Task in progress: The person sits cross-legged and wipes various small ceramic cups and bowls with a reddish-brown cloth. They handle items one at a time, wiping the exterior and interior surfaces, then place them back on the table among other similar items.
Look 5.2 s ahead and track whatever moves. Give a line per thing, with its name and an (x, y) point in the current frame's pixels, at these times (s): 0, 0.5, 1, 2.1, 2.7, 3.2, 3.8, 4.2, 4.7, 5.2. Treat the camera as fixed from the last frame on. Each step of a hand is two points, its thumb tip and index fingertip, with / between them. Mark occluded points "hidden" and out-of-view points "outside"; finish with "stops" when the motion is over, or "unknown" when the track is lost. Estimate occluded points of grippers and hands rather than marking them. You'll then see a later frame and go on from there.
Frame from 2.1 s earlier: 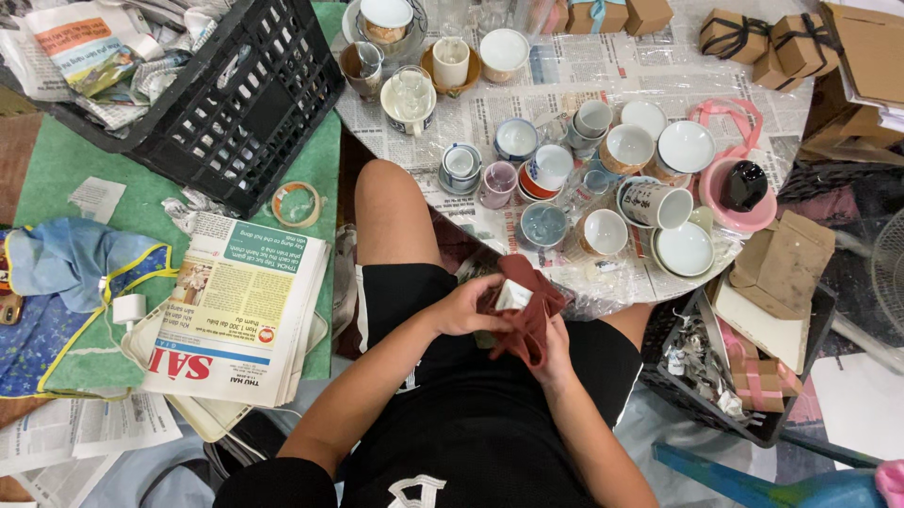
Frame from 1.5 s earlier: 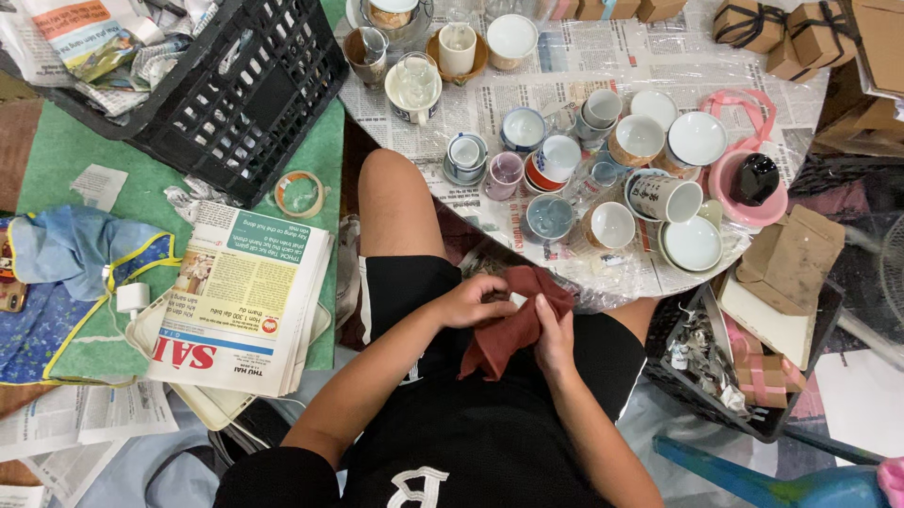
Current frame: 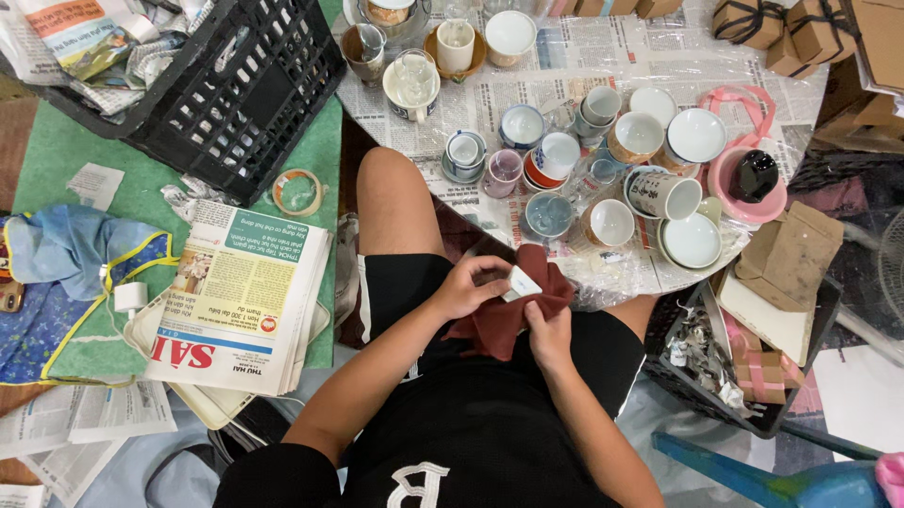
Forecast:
reddish-brown cloth: (511, 310) (515, 305) (521, 307) (535, 296) (541, 287) (522, 295) (510, 322) (520, 328) (522, 290) (505, 303)
small square blue-and-white cup: (520, 285) (513, 281) (520, 290) (517, 283) (500, 273) (496, 255) (459, 228) (428, 73) (443, 39) (451, 40)
left hand: (508, 287)/(514, 274) (501, 279)/(508, 271) (511, 296)/(515, 286) (510, 281)/(517, 261) (484, 276)/(501, 251) (497, 270)/(488, 234) (459, 247)/(450, 211) (436, 85)/(423, 62) (451, 37)/(434, 32) (458, 45)/(439, 33)
right hand: (532, 300)/(527, 293) (537, 298)/(535, 279) (545, 298)/(542, 282) (526, 300)/(527, 292) (566, 289)/(556, 276) (560, 290)/(542, 271) (561, 315)/(539, 294) (571, 322)/(556, 302) (562, 294)/(550, 277) (543, 303)/(534, 290)

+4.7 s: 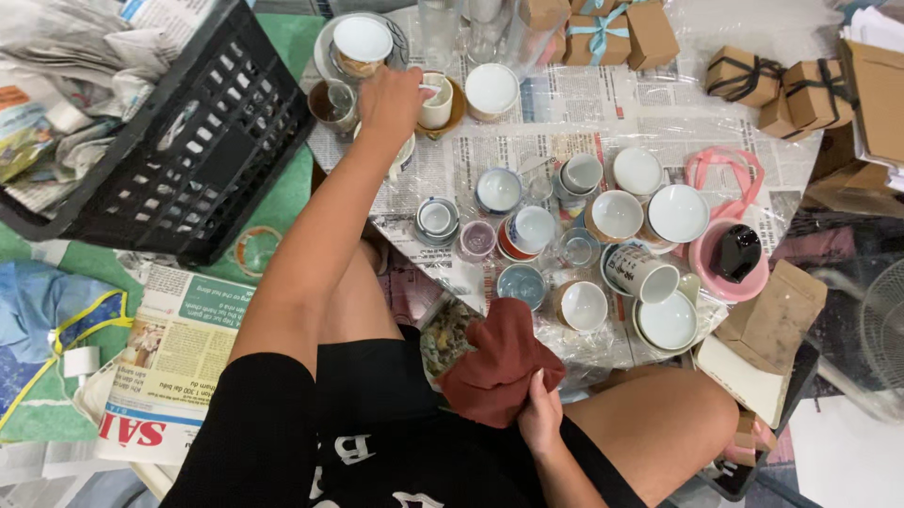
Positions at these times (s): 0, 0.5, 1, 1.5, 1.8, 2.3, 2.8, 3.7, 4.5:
reddish-brown cloth: (500, 364) (484, 368) (481, 368) (470, 370) (470, 356) (469, 360) (475, 362) (523, 340) (447, 362)
small white cup with dark characters: (436, 216) (436, 216) (436, 216) (436, 216) (429, 210) (430, 205) (437, 188) (430, 341) (370, 313)
left hand: (434, 93)/(415, 87) (444, 94)/(423, 80) (436, 90)/(422, 59) (434, 209)/(426, 196) (448, 215)/(427, 217) (446, 212)/(432, 220) (423, 182)/(419, 182) (409, 321)/(452, 319) (333, 299)/(377, 293)
right hand: (540, 375)/(530, 349) (521, 373)/(514, 353) (518, 371)/(510, 351) (514, 369)/(501, 346) (508, 362)/(500, 340) (504, 367)/(496, 345) (511, 371)/(503, 348) (527, 390)/(546, 325) (485, 398)/(489, 372)

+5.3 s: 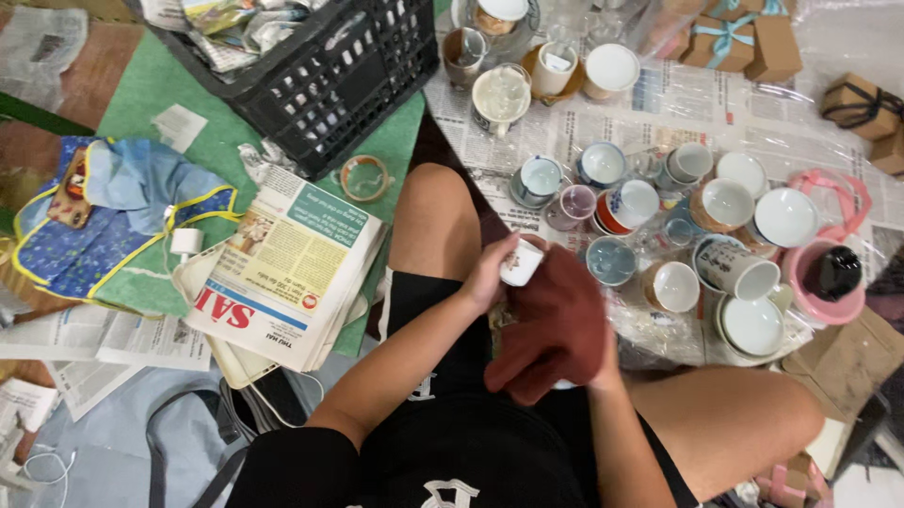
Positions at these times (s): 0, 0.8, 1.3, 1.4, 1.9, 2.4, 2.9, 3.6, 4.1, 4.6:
reddish-brown cloth: (554, 325) (593, 319) (591, 306) (593, 318) (583, 325) (583, 308) (579, 306) (623, 319) (591, 314) (586, 325)
small white cup with dark characters: (521, 262) (554, 262) (572, 295) (572, 303) (558, 315) (562, 304) (566, 294) (581, 305) (571, 306) (574, 301)
left hand: (511, 233)/(541, 248) (538, 254)/(544, 251) (578, 315)/(570, 287) (577, 333)/(571, 290) (567, 294)/(553, 310) (570, 287)/(576, 290) (568, 317)/(568, 280) (567, 298)/(556, 298) (565, 318)/(566, 294) (570, 317)/(595, 284)
right hand: (529, 351)/(520, 321) (550, 293)/(587, 230) (580, 305)/(584, 293) (586, 307)/(588, 295) (577, 308)/(579, 291) (594, 307)/(595, 282) (583, 288)/(584, 278) (565, 300)/(613, 269) (576, 307)/(587, 282) (586, 296)/(586, 281)

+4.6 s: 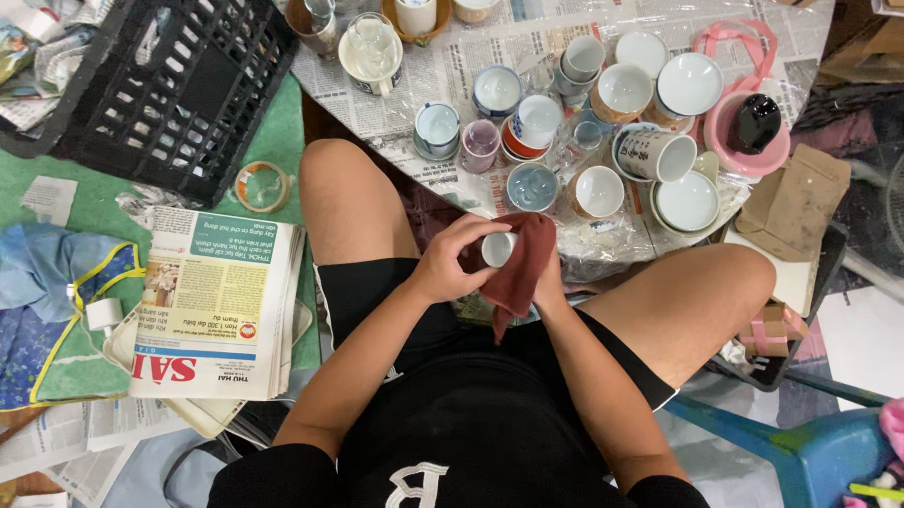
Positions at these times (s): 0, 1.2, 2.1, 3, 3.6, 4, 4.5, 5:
reddish-brown cloth: (521, 268) (480, 252) (530, 232) (501, 260) (490, 265) (486, 270) (504, 272) (494, 265)
left hand: (495, 268)/(506, 228) (499, 264)/(504, 217) (422, 199)/(425, 177) (503, 274)/(494, 226) (482, 245)/(482, 230) (478, 244)/(475, 247) (484, 249)/(481, 246) (487, 248)/(486, 237)
right hand: (512, 240)/(509, 224) (504, 274)/(516, 207) (561, 244)/(565, 202) (503, 276)/(512, 225) (488, 271)/(499, 220) (484, 284)/(493, 235) (521, 250)/(504, 228) (497, 258)/(498, 230)

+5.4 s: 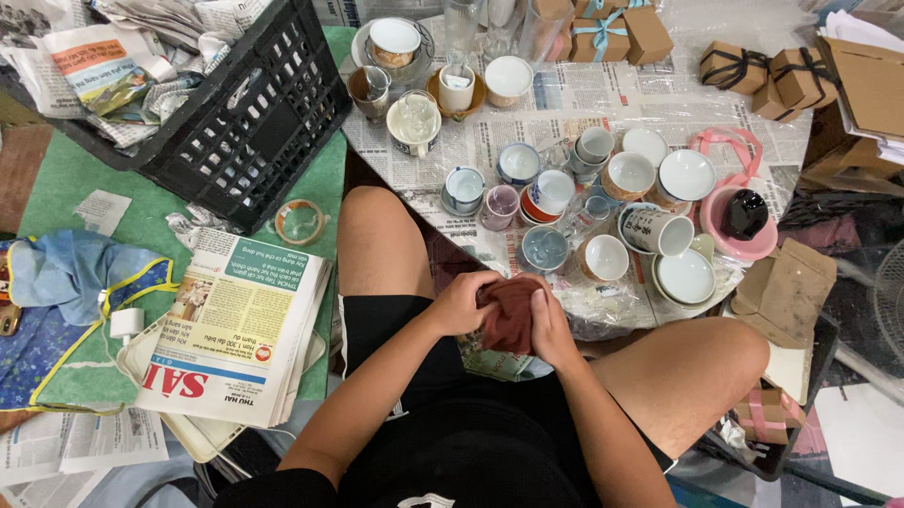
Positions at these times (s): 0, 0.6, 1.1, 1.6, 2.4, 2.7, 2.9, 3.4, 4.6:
reddish-brown cloth: (510, 312) (506, 310) (498, 312) (503, 316) (497, 322) (515, 317) (519, 317) (522, 331) (522, 327)
left hand: (500, 306)/(504, 288) (499, 302)/(503, 285) (498, 292)/(505, 284) (498, 300)/(507, 282) (502, 304)/(507, 297) (507, 303)/(512, 303) (511, 305)/(513, 291) (497, 326)/(507, 319) (528, 336)/(522, 289)
right hand: (537, 289)/(518, 277) (534, 296)/(521, 280) (497, 327)/(519, 275) (524, 307)/(522, 278) (507, 307)/(510, 287) (559, 284)/(533, 281) (545, 294)/(531, 284) (547, 317)/(523, 297) (534, 295)/(518, 296)

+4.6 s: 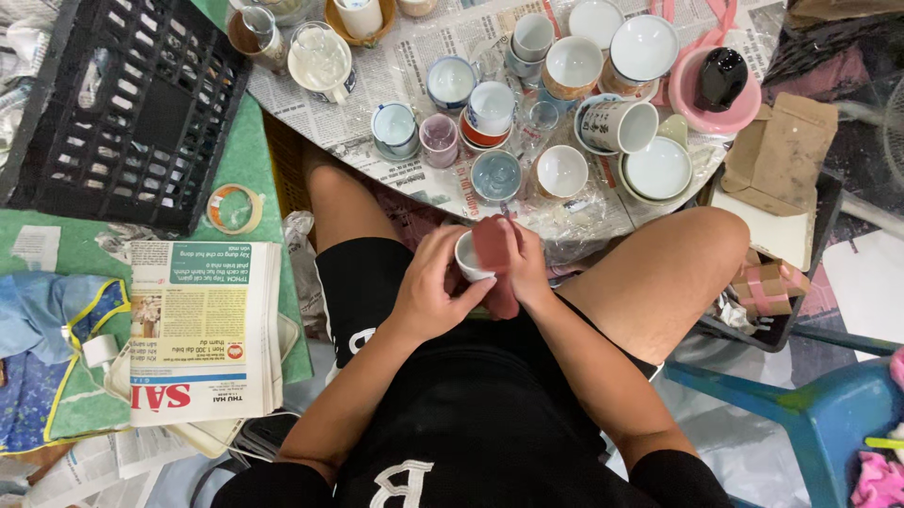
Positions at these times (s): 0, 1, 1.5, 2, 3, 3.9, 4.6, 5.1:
reddish-brown cloth: (496, 261) (465, 269) (486, 289) (489, 223) (479, 267) (482, 249) (476, 257) (462, 262)
small white cup with dark characters: (473, 255) (441, 260) (439, 252) (440, 252) (464, 271) hidden hidden hidden
left hand: (488, 279)/(471, 229) (445, 270)/(448, 237) (442, 276)/(442, 253) (447, 265)/(447, 233) (463, 273)/(459, 252) (445, 275)/(425, 247) (466, 266)/(461, 238) (420, 240)/(430, 230)
right hand: (501, 224)/(485, 228) (455, 311)/(458, 287) (483, 290)/(453, 259) (500, 291)/(483, 245) (503, 243)/(473, 226) (492, 256)/(490, 221) (483, 262)/(488, 224) (459, 285)/(473, 237)

